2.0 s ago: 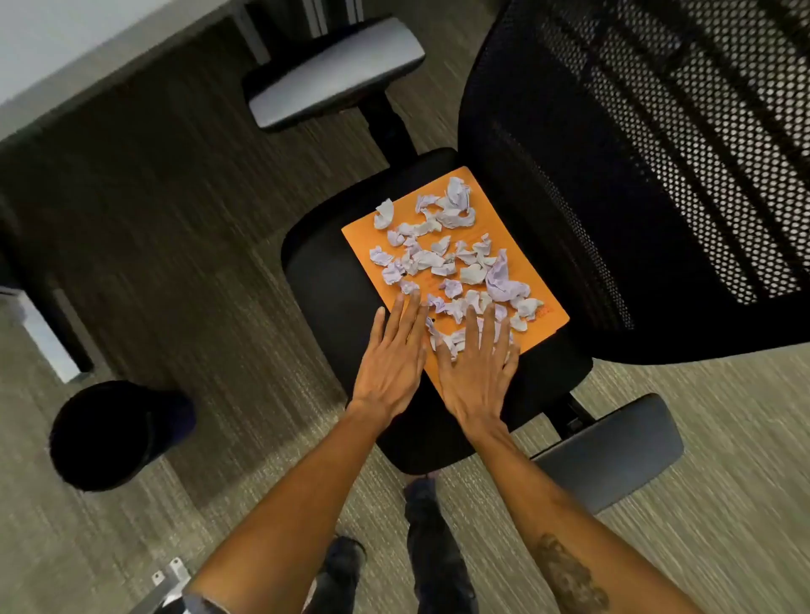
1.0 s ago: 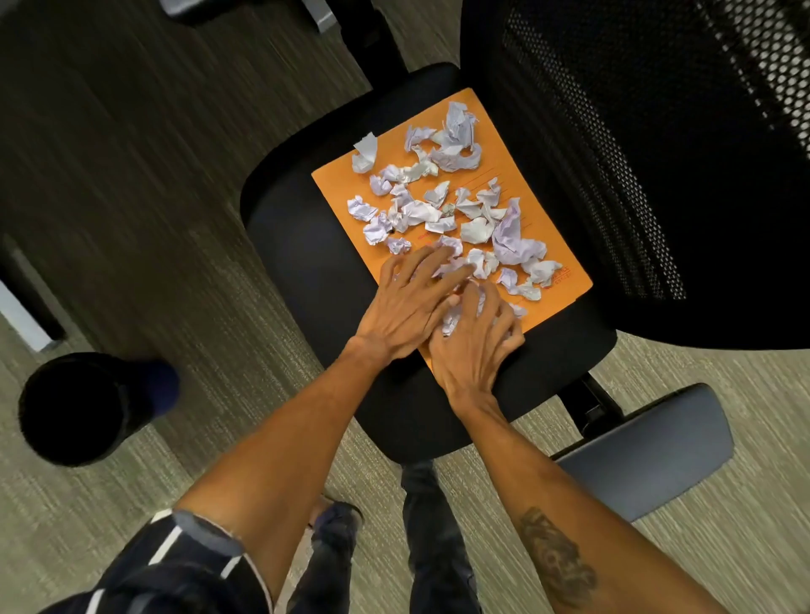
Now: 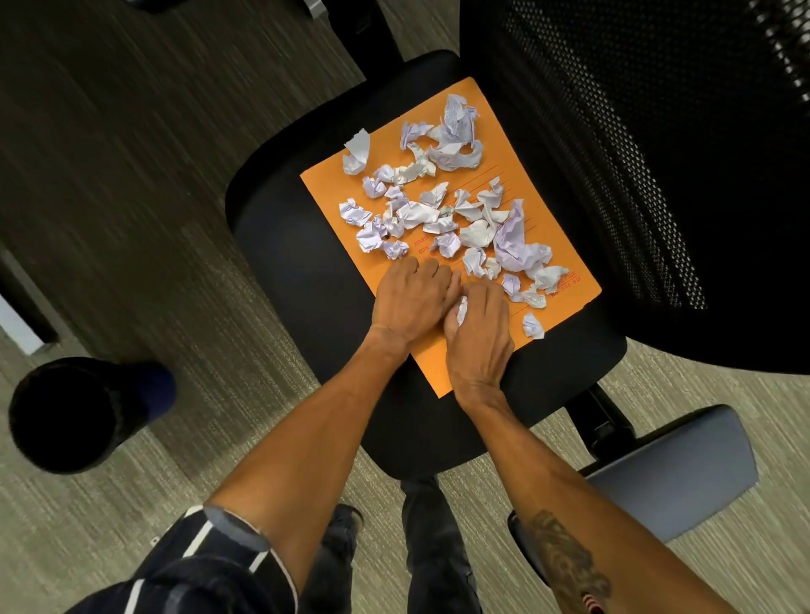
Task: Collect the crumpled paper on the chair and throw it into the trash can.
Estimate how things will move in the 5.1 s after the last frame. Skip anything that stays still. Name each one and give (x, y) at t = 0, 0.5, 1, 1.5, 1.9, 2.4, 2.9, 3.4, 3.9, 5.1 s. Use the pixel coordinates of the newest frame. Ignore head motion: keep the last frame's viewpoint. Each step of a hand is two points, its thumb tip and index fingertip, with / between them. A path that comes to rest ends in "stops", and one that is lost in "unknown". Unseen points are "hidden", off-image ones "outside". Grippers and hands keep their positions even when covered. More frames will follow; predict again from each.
handful of crumpled paper scraps: hidden hidden (408, 308) (246, 317) (49, 384) outside outside outside outside hidden
handful of crumpled paper scraps: (462, 310) (469, 311) (471, 321) (289, 338) (82, 388) outside outside outside outside hidden
left hand: (450, 268)/(431, 291) (434, 255)/(430, 307) (378, 270)/(406, 308) (206, 304)/(252, 313) (8, 379)/(69, 371) outside outside outside outside outside
right hand: (459, 305)/(464, 292) (462, 307)/(466, 295) (466, 300)/(466, 297) (281, 314)/(274, 317) (80, 368)/(66, 371) outside outside outside outside outside

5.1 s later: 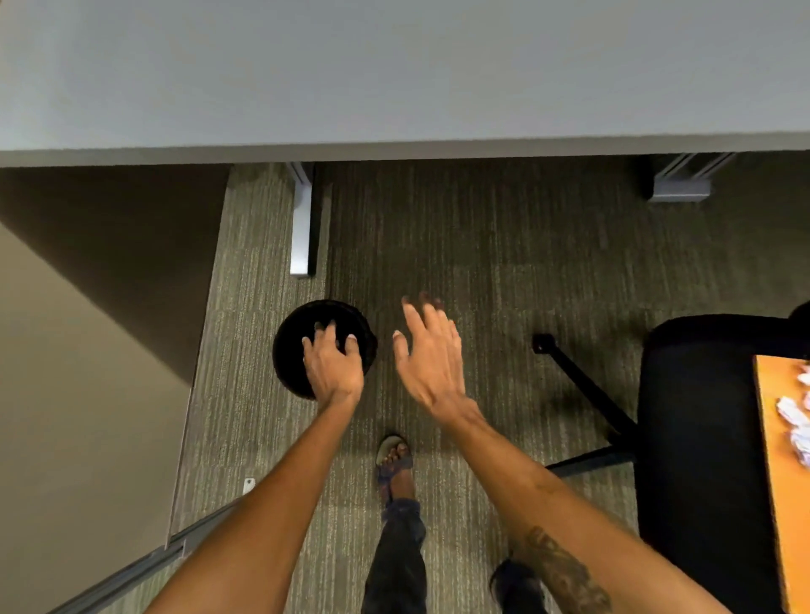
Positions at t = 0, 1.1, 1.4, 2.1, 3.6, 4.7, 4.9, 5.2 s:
bunch of small lilac paper balls: (797, 428) (797, 428) (797, 428) (797, 428) (799, 443) outside outside outside
left hand: (352, 335)/(333, 322) (721, 385)/(693, 337) (792, 430)/(769, 376) outside outside outside outside (801, 427)/(780, 422)
right hand: (407, 331)/(417, 299) (775, 410)/outside outside outside outside outside outside outside

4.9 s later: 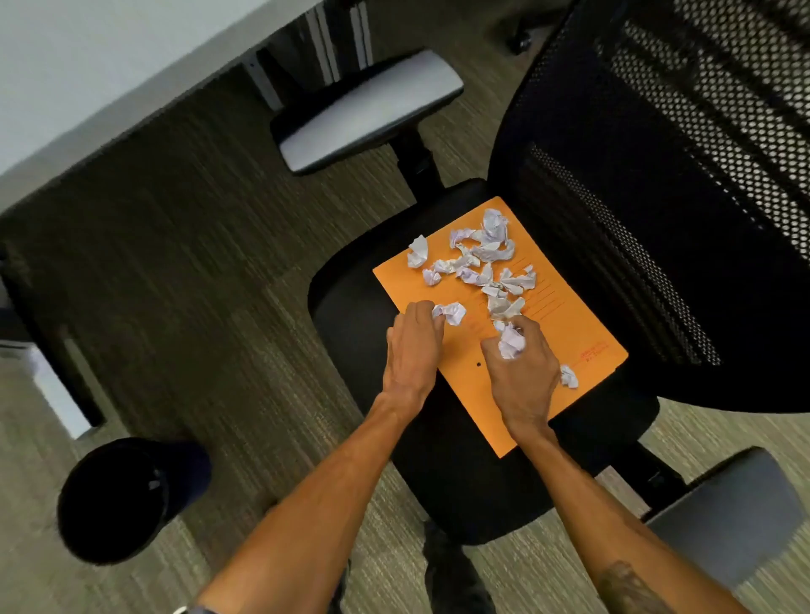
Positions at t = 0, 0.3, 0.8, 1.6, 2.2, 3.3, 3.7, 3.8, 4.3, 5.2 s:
bunch of small lilac paper balls: (447, 313) (394, 322) (197, 380) outside outside outside hidden hidden hidden hidden
bunch of large lilac crumpled paper: (510, 341) (460, 344) (248, 374) outside outside outside hidden hidden hidden hidden
left hand: (438, 314)/(435, 318) (379, 326)/(377, 328) (187, 386)/(200, 387) outside outside/(15, 532) outside/(7, 559) outside outside (114, 412)/(85, 389) (376, 313)/(352, 270)
right hand: (492, 339)/(511, 320) (437, 345)/(452, 326) (233, 384)/(240, 363) outside outside outside outside outside/(5, 475) (117, 412)/(103, 363) (400, 308)/(415, 255)

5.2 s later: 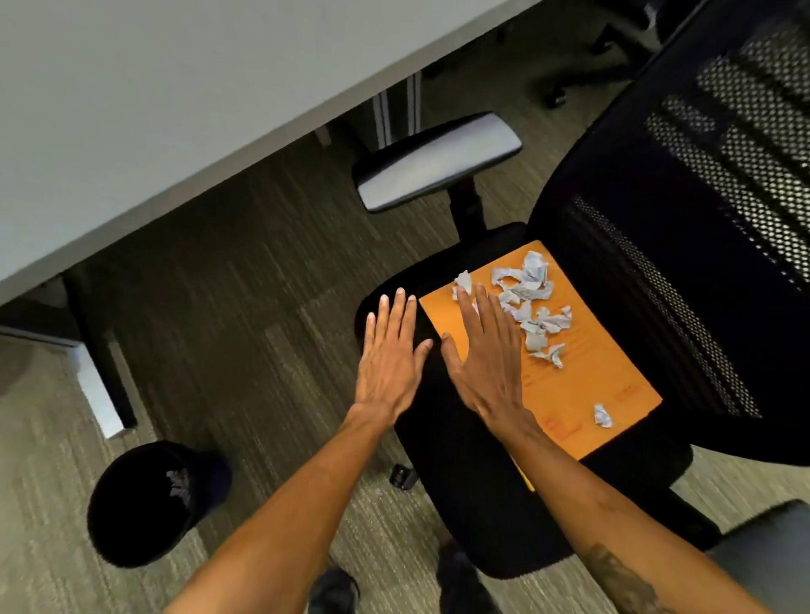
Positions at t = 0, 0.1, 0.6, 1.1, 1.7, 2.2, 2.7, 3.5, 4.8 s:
bunch of white and lilac paper scraps: (464, 289) (464, 289) (464, 289) (464, 289) (476, 295) (505, 324) (511, 333) (361, 348) (12, 553)
bunch of white crumpled paper: (543, 328) (543, 328) (543, 328) (543, 328) (526, 325) (523, 338) (519, 350) (404, 348) (45, 531)
left hand: (425, 339)/(405, 299) (441, 339)/(423, 298) (496, 338)/(481, 295) (493, 326)/(479, 283) (508, 320)/(501, 290) (505, 323)/(495, 319) (498, 337)/(495, 341) (351, 354)/(349, 363) outside/(5, 566)
right hand: (449, 336)/(466, 290) (468, 337)/(488, 292) (523, 346)/(552, 308) (523, 336)/(549, 305) (517, 327)/(531, 309) (518, 334)/(525, 323) (511, 350)/(523, 342) (383, 353)/(394, 352) (15, 528)/(27, 537)

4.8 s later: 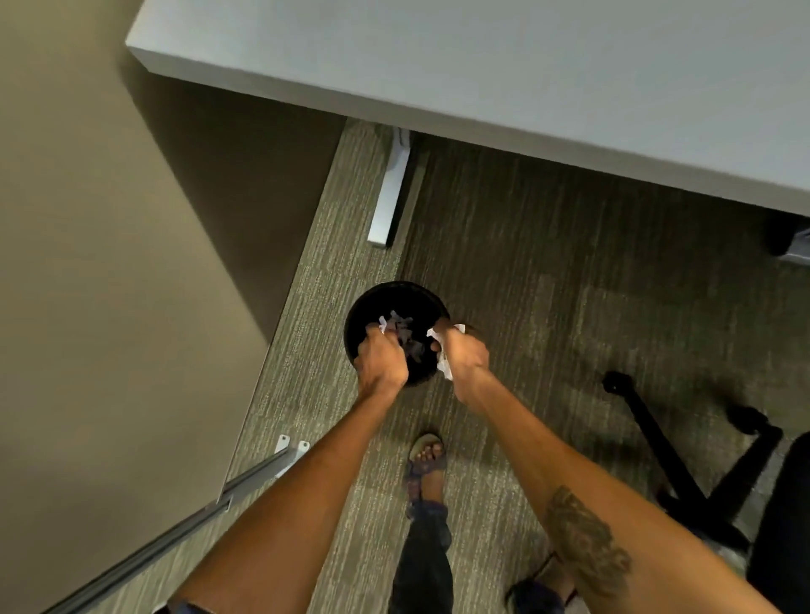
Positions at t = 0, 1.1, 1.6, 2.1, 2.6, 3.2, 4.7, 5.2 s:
left hand: (387, 326)/(379, 333) (406, 308)/(403, 323) (565, 337)/(555, 296) (779, 430)/(772, 378) outside outside outside outside
right hand: (433, 327)/(431, 341) (444, 320)/(445, 307) (595, 361)/(612, 322) outside outside outside outside outside

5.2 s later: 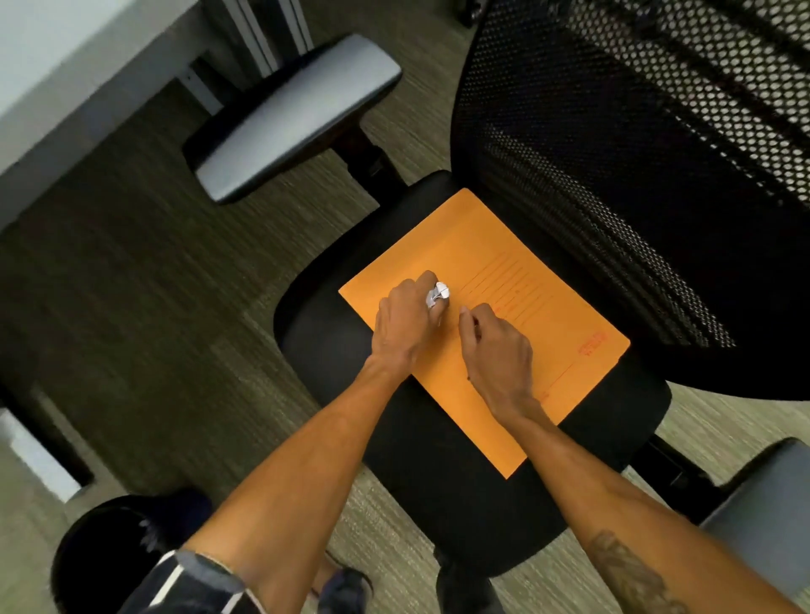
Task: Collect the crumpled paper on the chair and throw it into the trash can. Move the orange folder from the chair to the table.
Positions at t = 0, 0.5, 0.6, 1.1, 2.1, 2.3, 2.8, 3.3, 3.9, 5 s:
large crumpled paper wad: (437, 295) (298, 338) (246, 363) (61, 501) outside outside outside hidden hidden hidden
left hand: (440, 293)/(429, 300) (291, 339)/(283, 339) (245, 360)/(241, 363) (38, 507)/(47, 507) outside outside outside outside (12, 592)/outside (388, 373)/(360, 359)
right hand: (467, 313)/(471, 329) (311, 334)/(325, 357) (264, 349)/(282, 371) (38, 468)/(75, 480) outside outside outside outside (6, 587)/outside (498, 309)/(514, 265)

